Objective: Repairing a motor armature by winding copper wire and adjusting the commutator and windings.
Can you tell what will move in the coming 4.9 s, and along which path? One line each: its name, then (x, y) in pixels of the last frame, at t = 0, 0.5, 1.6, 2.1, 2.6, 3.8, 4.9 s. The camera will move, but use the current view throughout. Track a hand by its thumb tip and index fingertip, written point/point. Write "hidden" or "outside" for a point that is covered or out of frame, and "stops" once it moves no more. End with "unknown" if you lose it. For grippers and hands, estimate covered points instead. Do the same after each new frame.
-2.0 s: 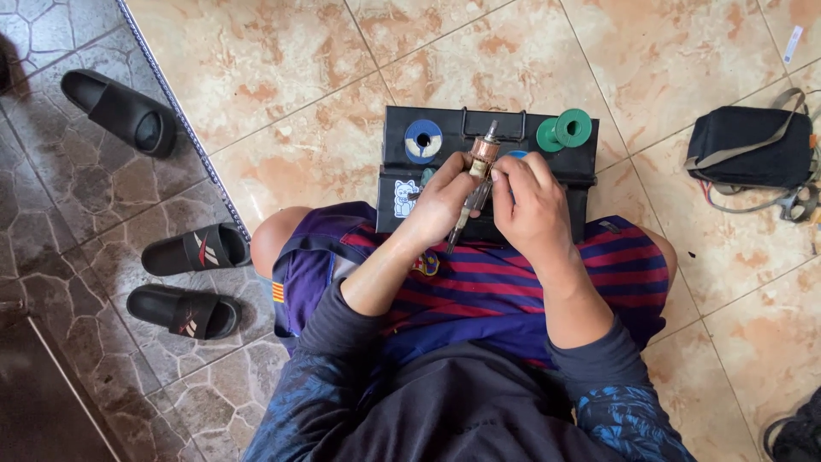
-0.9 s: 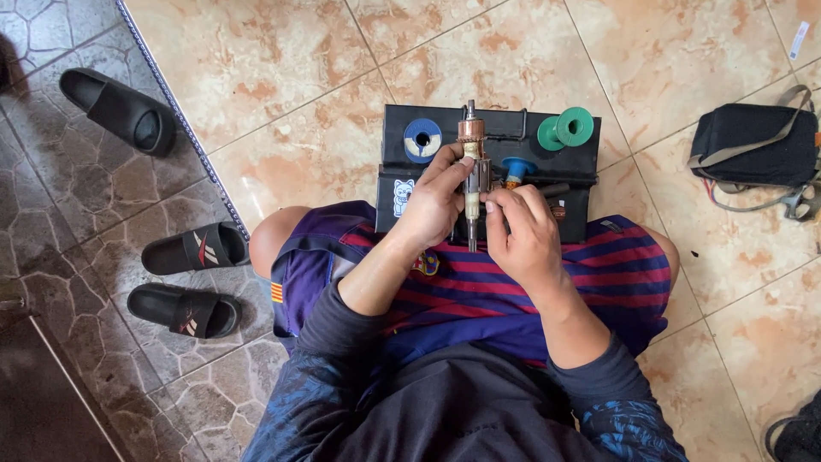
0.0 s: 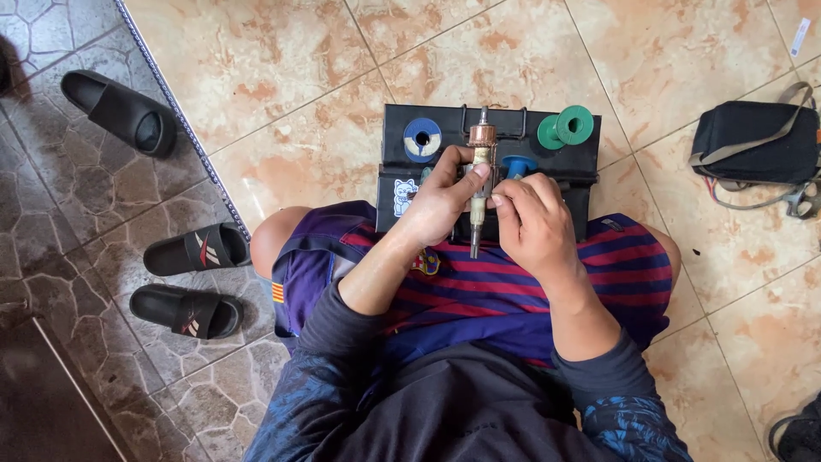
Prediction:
left hand: (483, 163)/(484, 160) (490, 170)/(494, 166) (491, 172)/(489, 177) (486, 164)/(488, 173) (475, 161)/(483, 155) (475, 164)/(480, 160) (487, 169)/(493, 177)
right hand: (496, 193)/(495, 192) (497, 186)/(499, 182) (503, 169)/(505, 167) (497, 175)/(495, 173) (492, 188)/(490, 185) (494, 196)/(492, 193) (497, 169)/(503, 163)

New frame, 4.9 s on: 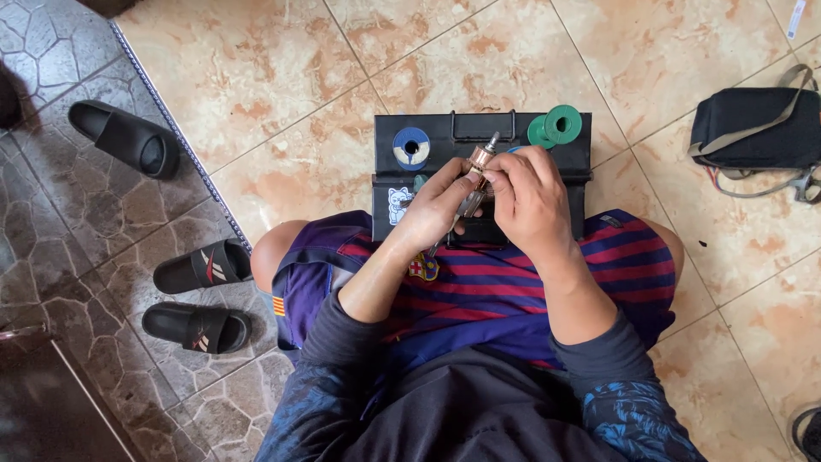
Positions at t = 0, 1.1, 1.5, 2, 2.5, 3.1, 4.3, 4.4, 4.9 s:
motor armature with copper commutator: (471, 191) (461, 189) (457, 191) (455, 186) (454, 179) (454, 177) (465, 187) stops
left hand: (474, 171)/(482, 179) (475, 166)/(477, 179) (458, 158)/(468, 174) (455, 163)/(465, 164) (449, 162)/(461, 153) (448, 160)/(460, 151) (467, 166)/(474, 159) stops
right hand: (484, 171)/(489, 165) (483, 172)/(484, 171) (479, 179)/(477, 172) (473, 190)/(471, 183) (470, 200)/(469, 194) (471, 201)/(469, 197) (481, 191)/(481, 191) (482, 190)/(481, 192) (480, 185)/(484, 184)

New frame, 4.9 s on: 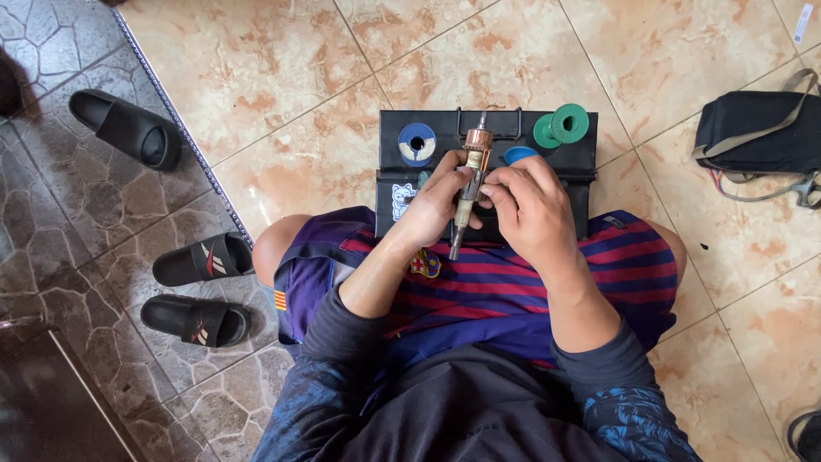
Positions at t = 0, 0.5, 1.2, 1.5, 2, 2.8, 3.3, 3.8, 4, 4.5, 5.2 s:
left hand: (467, 166)/(479, 155) (471, 174)/(484, 167) (484, 175)/(482, 178) (482, 176)/(482, 182) (479, 175)/(478, 179) (466, 163)/(474, 161) (453, 162)/(461, 151) (457, 157)/(463, 150) (461, 161)/(468, 152) (468, 160)/(476, 152) (476, 184)/(481, 157)
right hand: (485, 182)/(489, 181) (487, 175)/(499, 170) (487, 169)/(498, 165) (490, 168)/(499, 166) (488, 169)/(494, 168) (482, 186)/(477, 175) (478, 194)/(474, 193) (468, 200)/(468, 199) (476, 196)/(473, 195) (487, 187)/(483, 188) (484, 176)/(494, 171)

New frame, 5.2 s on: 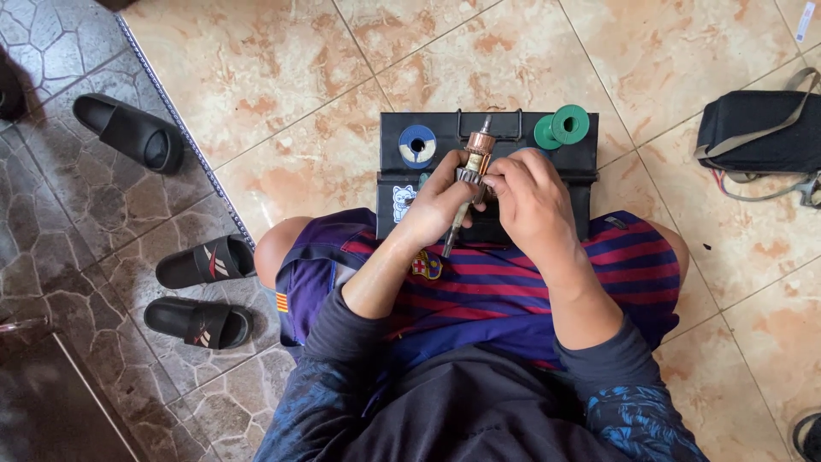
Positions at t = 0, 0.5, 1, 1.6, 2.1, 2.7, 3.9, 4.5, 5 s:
motor armature with copper commutator: (468, 186) (470, 189) (469, 193) (468, 193) (464, 184) (457, 178) (459, 172) (471, 181) (469, 185)
left hand: (475, 184)/(479, 158) (470, 202)/(485, 166) (480, 195)/(484, 180) (484, 186)/(479, 188) (473, 171)/(473, 173) (452, 156)/(464, 154) (447, 151)/(460, 149) (465, 159)/(479, 158) (465, 163)/(479, 162)
right hand: (483, 176)/(492, 172) (482, 176)/(491, 173) (491, 170)/(498, 167) (487, 173)/(499, 172) (487, 172)/(493, 175) (473, 194)/(473, 193) (461, 205)/(462, 202) (485, 186)/(481, 190) (482, 176)/(487, 177)

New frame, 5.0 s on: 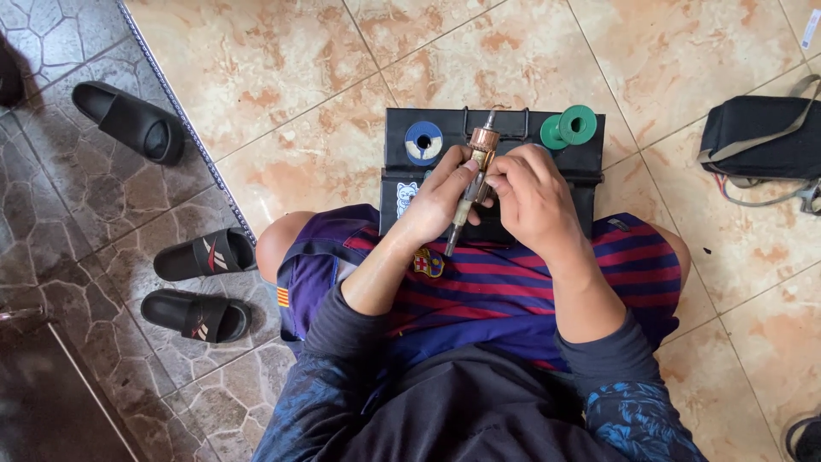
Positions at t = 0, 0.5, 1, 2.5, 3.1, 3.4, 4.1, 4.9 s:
motor armature with copper commutator: (473, 182) (472, 188) (472, 185) (464, 173) (463, 169) (471, 173) (475, 185) (472, 185)
left hand: (471, 159)/(484, 159) (481, 168)/(485, 176) (485, 173)/(481, 176) (462, 158)/(469, 146) (458, 155)/(464, 144) (467, 158)/(473, 151) (479, 170)/(486, 163) (484, 171)/(480, 178)
right hand: (487, 173)/(492, 175) (491, 164)/(497, 166) (491, 157)/(497, 160) (483, 186)/(484, 184) (470, 195)/(472, 194) (486, 187)/(484, 190) (487, 170)/(494, 168) (490, 156)/(496, 156)

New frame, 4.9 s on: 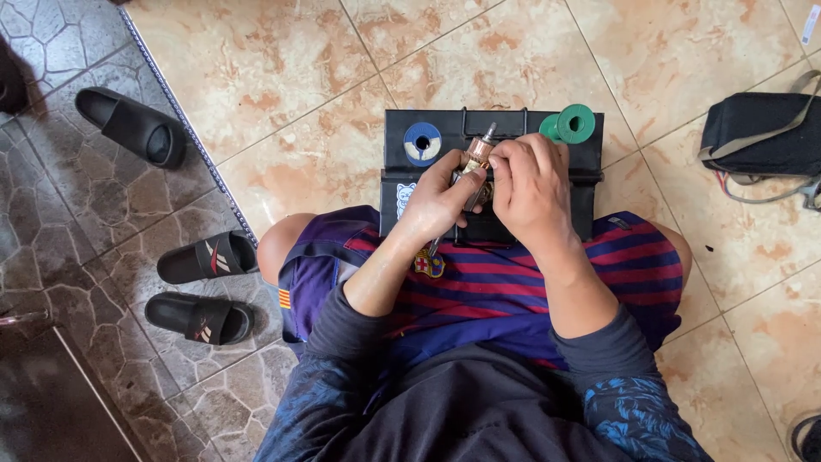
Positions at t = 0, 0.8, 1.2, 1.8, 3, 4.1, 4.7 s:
motor armature with copper commutator: (470, 184) (460, 180) (462, 173) (466, 175) (471, 193) (454, 173) (456, 174)
left hand: (482, 170)/(478, 176) (467, 152)/(473, 157) (460, 157)/(465, 145) (466, 162)/(472, 153) (483, 177)/(484, 175) (457, 149)/(461, 157) (461, 147)/(467, 154)
right hand: (487, 155)/(494, 155) (481, 181)/(482, 172) (483, 187)/(480, 184) (480, 195)/(478, 193) (493, 162)/(495, 160) (480, 198)/(480, 186) (482, 201)/(481, 193)

